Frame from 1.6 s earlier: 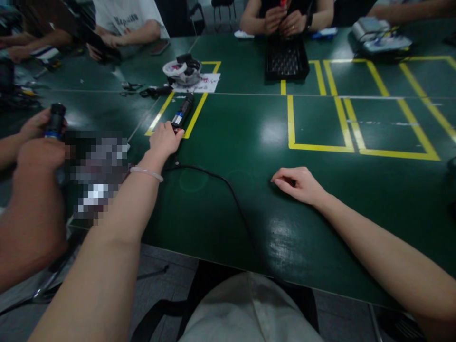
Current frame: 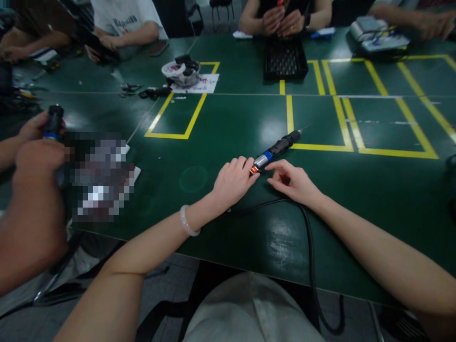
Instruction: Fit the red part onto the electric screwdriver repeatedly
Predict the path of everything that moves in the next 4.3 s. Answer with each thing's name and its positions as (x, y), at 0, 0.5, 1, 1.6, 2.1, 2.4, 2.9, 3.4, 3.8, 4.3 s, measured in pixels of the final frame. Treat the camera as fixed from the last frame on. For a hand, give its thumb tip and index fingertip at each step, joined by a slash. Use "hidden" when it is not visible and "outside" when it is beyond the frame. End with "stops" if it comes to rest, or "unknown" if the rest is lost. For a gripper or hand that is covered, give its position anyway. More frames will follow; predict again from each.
black and blue corded electric screwdriver: (268, 156) (279, 160) (280, 162) (280, 161) (280, 163) (280, 162) (245, 140) (181, 118) (171, 115) (177, 117)
small red part: (254, 170) (269, 179) (270, 185) (267, 187) (263, 183) (262, 182) (232, 158) (178, 133) (172, 129) (170, 127)
left hand: (257, 174)/(251, 165) (270, 195)/(263, 169) (268, 197)/(263, 167) (268, 195)/(263, 166) (267, 187)/(263, 167) (265, 187)/(262, 165) (236, 161)/(230, 147) (185, 134)/(173, 128) (184, 126)/(164, 124) (176, 126)/(171, 128)
right hand: (269, 181)/(266, 173) (268, 180)/(273, 179) (267, 189)/(269, 188) (268, 194)/(265, 190) (270, 189)/(263, 185) (276, 179)/(277, 183) (275, 176)/(275, 182) stops

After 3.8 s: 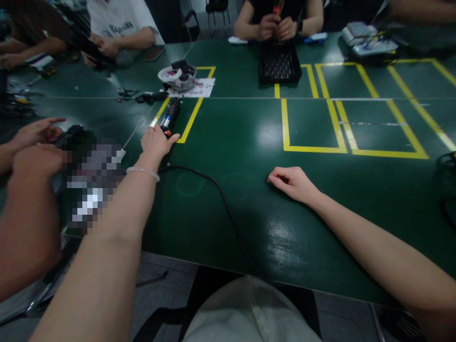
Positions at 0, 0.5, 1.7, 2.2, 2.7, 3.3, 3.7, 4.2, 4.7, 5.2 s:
black and blue corded electric screwdriver: (167, 120) (173, 121) (276, 165) (277, 166) (278, 166) (255, 154) (204, 132) (163, 122) (162, 120) (183, 127)
small red part: (168, 134) (166, 132) (266, 182) (266, 192) (262, 189) (239, 174) (197, 150) (162, 135) (160, 131) (175, 140)
left hand: (179, 130)/(160, 129) (172, 130)/(167, 133) (266, 197)/(261, 170) (266, 202)/(261, 171) (266, 192)/(260, 173) (243, 176)/(239, 160) (201, 151)/(193, 143) (171, 130)/(154, 132) (168, 128)/(153, 133) (180, 139)/(175, 141)
right hand: (269, 179)/(270, 184) (268, 179)/(269, 185) (265, 181)/(270, 181) (264, 196)/(266, 195) (265, 191)/(265, 194) (271, 180)/(270, 185) stops

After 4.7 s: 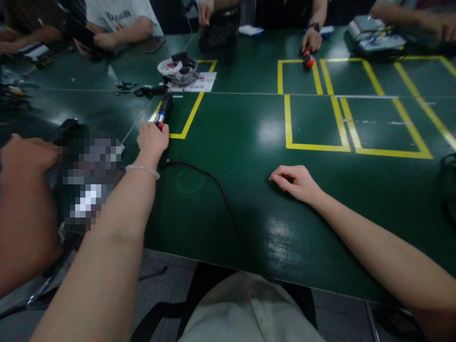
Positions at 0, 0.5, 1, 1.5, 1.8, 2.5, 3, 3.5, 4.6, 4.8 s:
black and blue corded electric screwdriver: (162, 114) (184, 122) (249, 148) (282, 162) (284, 161) (283, 161) (222, 132) (164, 116) (207, 130) (237, 141)
small red part: (160, 125) (175, 135) (235, 161) (268, 177) (270, 182) (265, 180) (211, 150) hidden (197, 143) (224, 155)
left hand: (169, 123)/(153, 127) (181, 134)/(175, 136) (239, 165)/(234, 155) (274, 186)/(266, 168) (272, 196)/(266, 166) (267, 182)/(263, 165) (216, 151)/(208, 142) (170, 125)/(156, 128) (203, 145)/(197, 142) (230, 158)/(224, 150)
right hand: (273, 178)/(272, 184) (272, 178)/(272, 184) (269, 179)/(268, 182) (268, 177)/(272, 176) (269, 187)/(272, 183) (276, 178)/(272, 181) (273, 182)/(272, 187) stops

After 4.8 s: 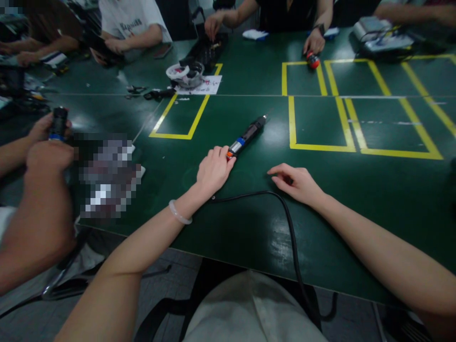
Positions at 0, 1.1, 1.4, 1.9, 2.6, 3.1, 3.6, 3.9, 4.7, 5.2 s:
black and blue corded electric screwdriver: (241, 142) (288, 165) (287, 164) (273, 156) (183, 120) (177, 117) (177, 117) (181, 118) (249, 145) (283, 162)
small red part: (229, 155) (270, 188) (269, 187) (256, 174) (180, 135) (176, 135) (168, 127) (174, 128) (237, 159) (270, 178)
left hand: (234, 158)/(228, 150) (273, 194)/(269, 166) (276, 193)/(269, 167) (257, 176)/(254, 159) (186, 136)/(175, 131) (187, 133)/(170, 127) (177, 125)/(167, 129) (180, 128)/(172, 130) (241, 163)/(236, 152) (270, 185)/(265, 168)
right hand: (273, 180)/(268, 177) (269, 194)/(269, 192) (271, 192)/(268, 190) (276, 179)/(275, 184) (273, 181)/(272, 186) (273, 181)/(272, 187) (271, 182)/(270, 187) (271, 182)/(270, 187) (272, 180)/(268, 177) (268, 184)/(267, 178)

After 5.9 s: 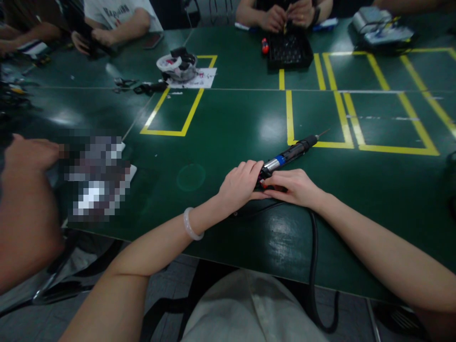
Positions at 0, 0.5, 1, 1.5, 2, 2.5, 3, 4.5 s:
black and blue corded electric screwdriver: (280, 161) (280, 159) (247, 145) (188, 118) (172, 111) (172, 112) (176, 113) (286, 165)
small red part: (265, 187) (264, 181) (232, 164) (182, 135) (171, 127) (170, 127) (168, 124) (269, 180)
left hand: (268, 194)/(262, 166) (267, 184)/(261, 164) (235, 165)/(231, 150) (189, 136)/(178, 130) (178, 124)/(162, 125) (173, 128)/(162, 125) (174, 126)/(167, 126) (276, 195)/(265, 170)
right hand: (267, 192)/(265, 189) (271, 184)/(266, 179) (272, 181)/(269, 183) (271, 180)/(269, 185) (271, 180)/(269, 185) (270, 180)/(269, 185) (269, 180)/(268, 185) (267, 181)/(273, 178)

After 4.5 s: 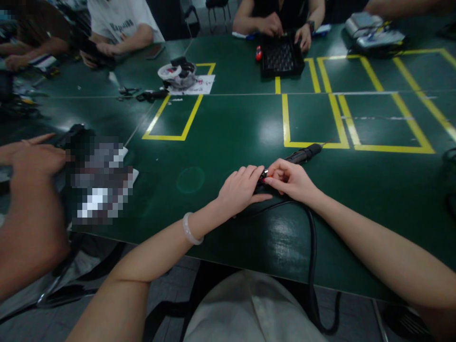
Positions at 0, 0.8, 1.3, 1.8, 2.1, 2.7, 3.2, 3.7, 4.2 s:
black and blue corded electric screwdriver: (282, 166) (281, 166) (253, 151) (197, 125) (178, 117) (175, 117) (175, 116) (182, 120) (218, 133)
small red part: (265, 181) (263, 187) (237, 169) (189, 142) (174, 134) (173, 134) (166, 128) (172, 132) (206, 147)
left hand: (273, 196)/(262, 172) (269, 189)/(263, 169) (240, 171)/(237, 154) (194, 144)/(185, 135) (179, 135)/(169, 130) (182, 136)/(167, 129) (172, 129)/(165, 130) (179, 133)/(172, 132) (212, 149)/(206, 144)
right hand: (263, 181)/(269, 179) (265, 190)/(261, 188) (269, 180)/(265, 182) stops

